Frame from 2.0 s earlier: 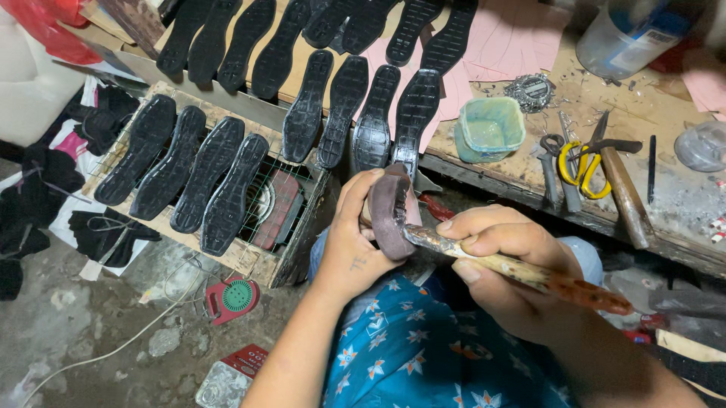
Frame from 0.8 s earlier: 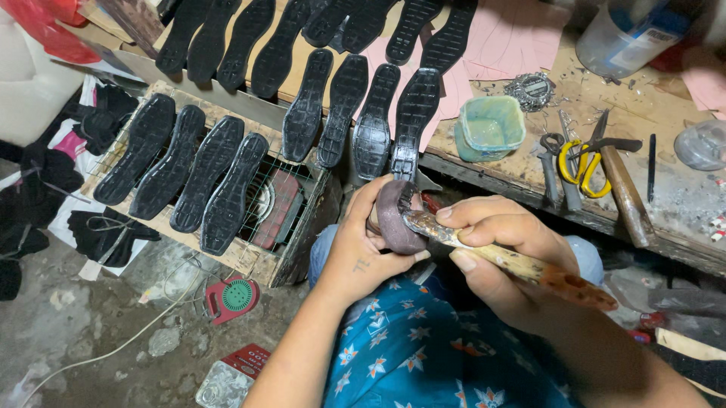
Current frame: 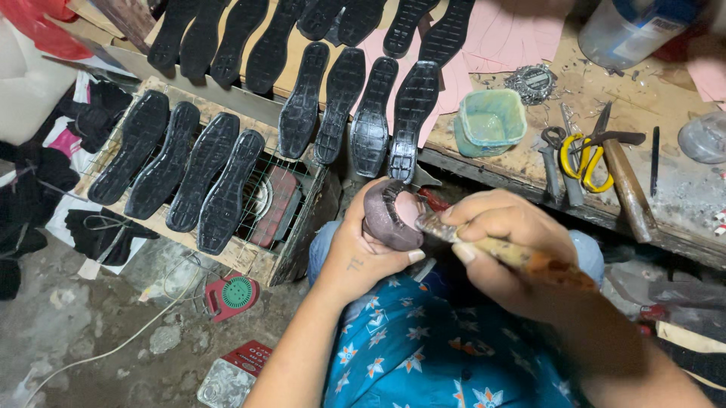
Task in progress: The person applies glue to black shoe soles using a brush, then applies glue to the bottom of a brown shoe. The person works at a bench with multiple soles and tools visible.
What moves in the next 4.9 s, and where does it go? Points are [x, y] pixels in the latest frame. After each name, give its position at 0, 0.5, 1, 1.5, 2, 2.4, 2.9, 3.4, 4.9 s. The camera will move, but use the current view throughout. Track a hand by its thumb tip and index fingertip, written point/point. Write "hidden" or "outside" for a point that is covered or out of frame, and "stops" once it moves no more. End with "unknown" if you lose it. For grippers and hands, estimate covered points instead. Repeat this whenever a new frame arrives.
brown suede shoe: [394, 216] [336, 238] [319, 234] [387, 231] [425, 246] [423, 251] [425, 256] [425, 255] [419, 241]
glue brush with orange-tipped handle: [505, 252] [504, 104] [515, 95] [549, 141] [554, 246] [581, 264] [570, 262] [569, 260] [546, 285]
left hand: [417, 259]/[388, 179] [351, 268]/[346, 246] [325, 258]/[314, 226] [397, 277]/[378, 194] [437, 304]/[410, 196] [431, 309]/[414, 203] [432, 312]/[417, 210] [431, 312]/[416, 207] [433, 297]/[405, 192]
right hand: [469, 243]/[478, 227] [488, 113]/[498, 101] [496, 105]/[504, 95] [540, 134]/[528, 134] [506, 246]/[523, 221] [511, 263]/[532, 243] [505, 263]/[522, 240] [502, 258]/[522, 236] [482, 273]/[499, 251]

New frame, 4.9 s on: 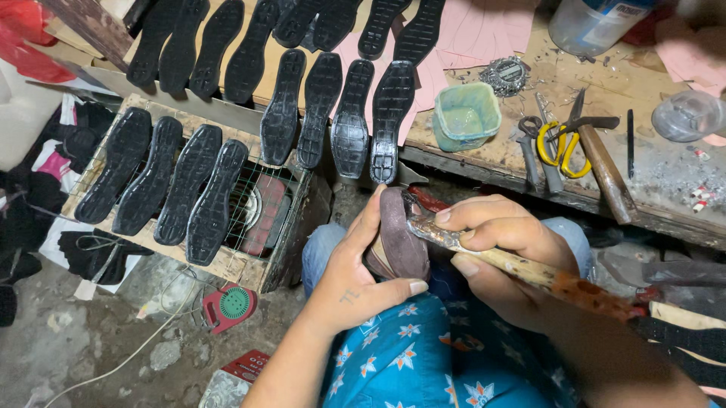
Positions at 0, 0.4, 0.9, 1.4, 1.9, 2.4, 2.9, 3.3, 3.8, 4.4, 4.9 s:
brown suede shoe: [400, 236] [402, 235] [402, 237] [415, 237] [412, 239] [409, 238] [402, 236] [381, 232] [349, 246] [339, 225] [391, 231]
glue brush with orange-tipped handle: [520, 269] [518, 268] [513, 259] [512, 228] [504, 235] [506, 245] [521, 233] [524, 122] [465, 102] [530, 110] [514, 126]
left hand: [418, 291]/[384, 189] [419, 289]/[385, 186] [417, 282]/[375, 174] [423, 277]/[373, 167] [420, 274]/[372, 166] [416, 271]/[364, 165] [407, 265]/[361, 164] [321, 205]/[343, 169] [289, 223]/[337, 194] [288, 216]/[341, 193] [361, 237]/[374, 185]
right hand: [459, 262]/[472, 239] [456, 262]/[470, 240] [457, 257]/[468, 237] [463, 225]/[474, 203] [457, 233]/[463, 211] [458, 245]/[463, 224] [460, 238]/[465, 223] [482, 136]/[488, 126] [452, 117]/[459, 99] [507, 118]/[504, 123] [491, 135]/[484, 123]

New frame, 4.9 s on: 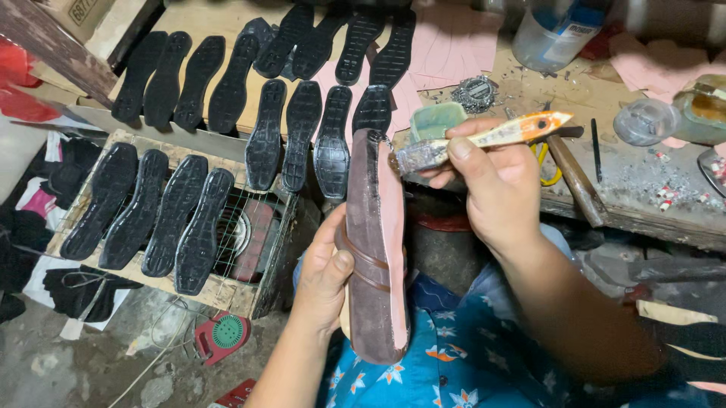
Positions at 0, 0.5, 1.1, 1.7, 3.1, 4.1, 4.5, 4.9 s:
glue brush with orange-tipped handle: [482, 141] [492, 174] [500, 173] [491, 190] [477, 201] [464, 215] [469, 219] [466, 213]
left hand: [345, 256]/[357, 203] [362, 270]/[360, 207] [370, 273]/[363, 209] [364, 265]/[357, 205] [363, 256]/[354, 204] [349, 240]/[348, 199] [346, 237]/[346, 198] [351, 240]/[349, 200]
right hand: [462, 150]/[454, 140] [456, 181]/[460, 163] [464, 182]/[466, 167] [454, 200]/[458, 178] [441, 207]/[445, 189] [430, 222]/[429, 202] [433, 225]/[434, 207] [432, 217]/[433, 198]

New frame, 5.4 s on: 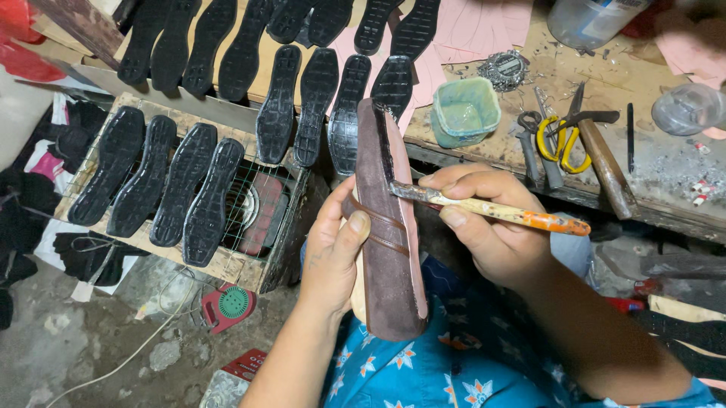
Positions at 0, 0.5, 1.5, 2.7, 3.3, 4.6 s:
glue brush with orange-tipped handle: [489, 209] [489, 218] [511, 214] [498, 207] [516, 183] [505, 216]
left hand: [362, 218]/[363, 178] [359, 214]/[365, 177] [361, 226]/[369, 179] [370, 242]/[374, 184] [371, 248]/[369, 184] [367, 244]/[368, 185]
right hand: [452, 213]/[452, 194] [451, 223]/[452, 205] [467, 230]/[473, 214] [456, 201]/[462, 181] [474, 180]/[480, 161] [459, 213]/[460, 196]

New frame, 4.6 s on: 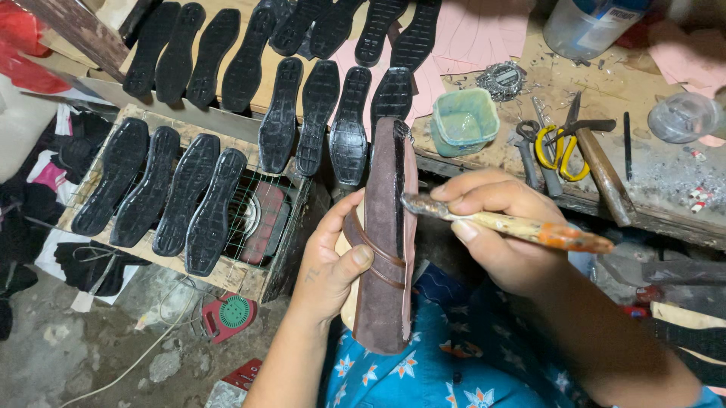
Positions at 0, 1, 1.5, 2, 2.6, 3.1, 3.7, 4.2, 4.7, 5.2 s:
brown suede shoe: [385, 236] [389, 236] [378, 232] [355, 235] [379, 218] [399, 219] [392, 219] [388, 216] [388, 218] [380, 225]
glue brush with orange-tipped handle: [506, 224] [500, 203] [512, 208] [475, 107] [524, 133] [501, 194] [504, 209] [493, 241] [486, 260] [534, 117]
left hand: [370, 252]/[370, 194] [378, 257]/[372, 195] [348, 237]/[360, 200] [312, 236]/[354, 215] [343, 231]/[362, 189] [367, 234]/[379, 189] [364, 236]/[369, 189] [362, 230]/[365, 188] [362, 233]/[365, 191] [357, 242]/[359, 200]
right hand: [461, 221]/[462, 205] [460, 199]/[465, 182] [469, 204]/[472, 193] [456, 117]/[466, 102] [508, 132]/[498, 132] [468, 214]/[468, 191] [466, 227]/[470, 207] [453, 248]/[459, 227] [444, 263]/[452, 239] [492, 132]/[502, 118]

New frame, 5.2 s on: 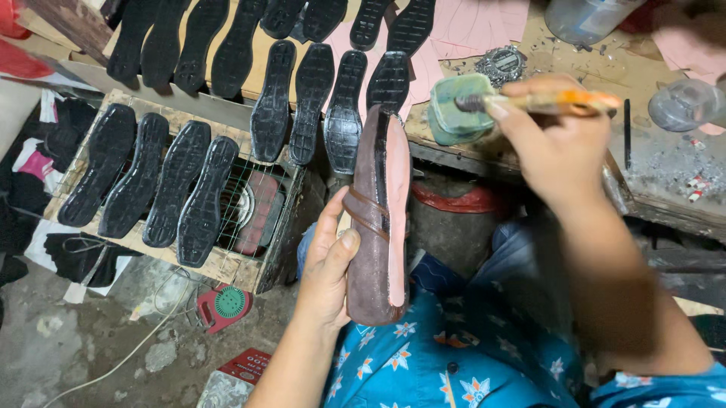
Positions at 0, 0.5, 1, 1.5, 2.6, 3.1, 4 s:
brown suede shoe: [377, 215] [371, 222] [378, 212] [398, 212] [396, 217] [394, 214] [389, 211]
glue brush with orange-tipped handle: [535, 103] [465, 94] [519, 109] [512, 241] [519, 228] [508, 238] [504, 232]
left hand: [352, 233]/[354, 190] [345, 236]/[350, 193] [347, 222]/[360, 180] [368, 231]/[373, 181] [370, 240]/[367, 187] [369, 234]/[365, 185] [365, 229]/[360, 182]
right hand: [492, 120]/[503, 104] [452, 107]/[463, 90] [501, 113]/[499, 112] [466, 243]/[476, 218] [471, 235]/[480, 214] [459, 241]/[471, 217] [458, 230]/[470, 210]

